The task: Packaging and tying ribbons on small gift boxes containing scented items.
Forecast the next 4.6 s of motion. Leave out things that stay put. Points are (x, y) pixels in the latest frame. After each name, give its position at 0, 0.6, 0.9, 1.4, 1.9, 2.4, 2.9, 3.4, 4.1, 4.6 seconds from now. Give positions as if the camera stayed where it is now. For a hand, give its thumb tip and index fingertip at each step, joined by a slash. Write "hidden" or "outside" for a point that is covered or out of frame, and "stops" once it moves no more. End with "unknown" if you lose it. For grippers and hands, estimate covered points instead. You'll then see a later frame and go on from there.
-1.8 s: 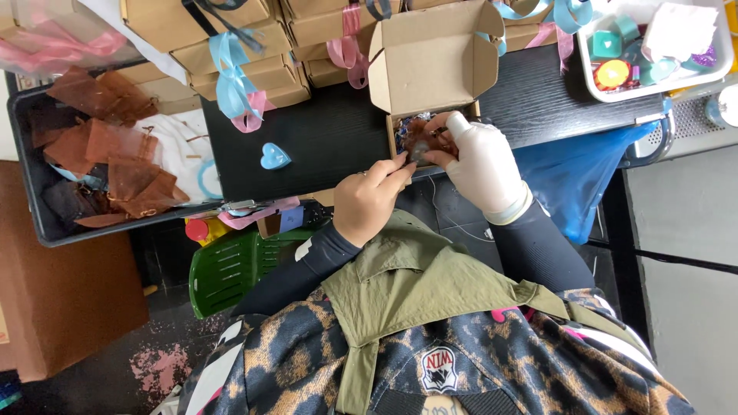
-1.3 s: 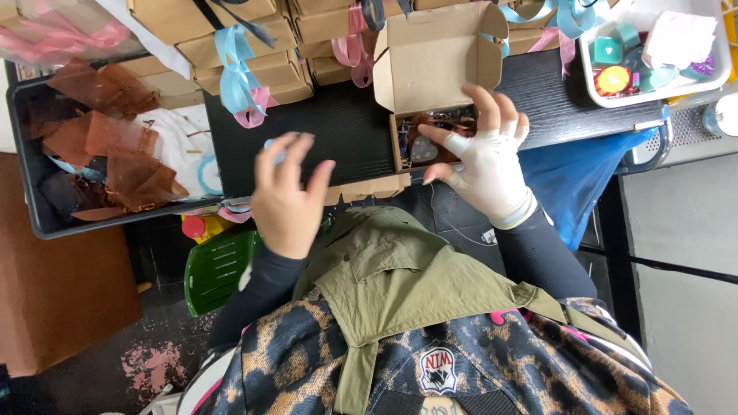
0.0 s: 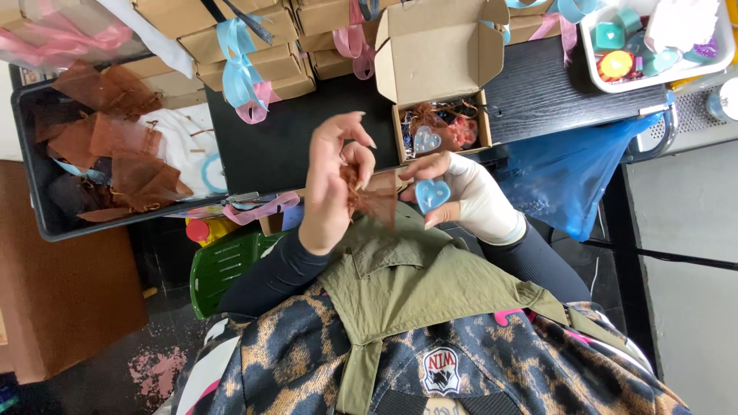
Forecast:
blue heart-shaped scented piece: (431, 195) (411, 203) (423, 201) (470, 189) (421, 228) (432, 215) (434, 220) (419, 203) (381, 184) (376, 220)
brown organza pouch: (371, 198) (373, 178) (385, 172) (372, 213) (377, 241) (381, 223) (386, 212) (389, 206) (379, 197) (386, 217)
left hand: (341, 174)/(355, 120) (373, 181)/(341, 130) (383, 185)/(352, 167) (342, 185)/(356, 185) (376, 204)/(381, 216) (369, 219)/(372, 194) (389, 235)/(403, 202) (392, 216)/(397, 188) (408, 211)/(390, 177) (378, 178)/(402, 175)
right hand: (428, 223)/(417, 176) (411, 240)/(399, 194) (417, 232)/(412, 184) (482, 215)/(461, 165) (429, 268)/(404, 216) (432, 256)/(417, 202) (421, 258)/(427, 206) (403, 244)/(421, 181) (390, 236)/(398, 190) (400, 214)/(412, 202)

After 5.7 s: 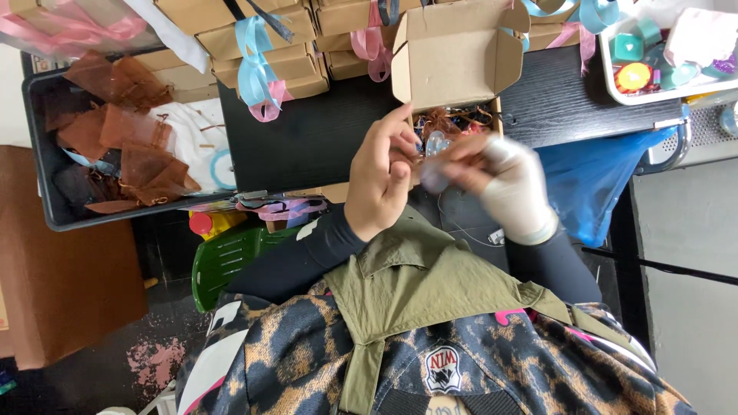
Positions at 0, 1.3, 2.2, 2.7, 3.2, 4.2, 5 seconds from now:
blue heart-shaped scented piece: (434, 176) hidden (441, 151) (440, 148) (437, 147) (420, 144) (421, 144)
brown organza pouch: (441, 168) hidden (443, 152) (444, 149) (442, 148) (425, 145) (425, 144)
brown organza pouch with pale heart: (437, 138) (443, 119) (455, 123) (457, 118) (454, 118) (437, 121) (439, 124)
small cardboard gift box: (455, 106) (455, 106) (455, 106) (461, 104) (457, 103) (446, 117) (448, 125)
left hand: (410, 161)/(413, 111) (446, 171)/(447, 150) (448, 169)/(444, 150) (447, 168)/(429, 128) (446, 169)/(396, 92) (437, 164)/(369, 78) (432, 159)/(401, 88)
right hand: (452, 169)/(457, 159) (446, 121)/(447, 99) (464, 116)/(479, 102) (515, 98)/(527, 104) (486, 143)/(495, 126) (518, 151)/(513, 96) (537, 152)/(505, 129)

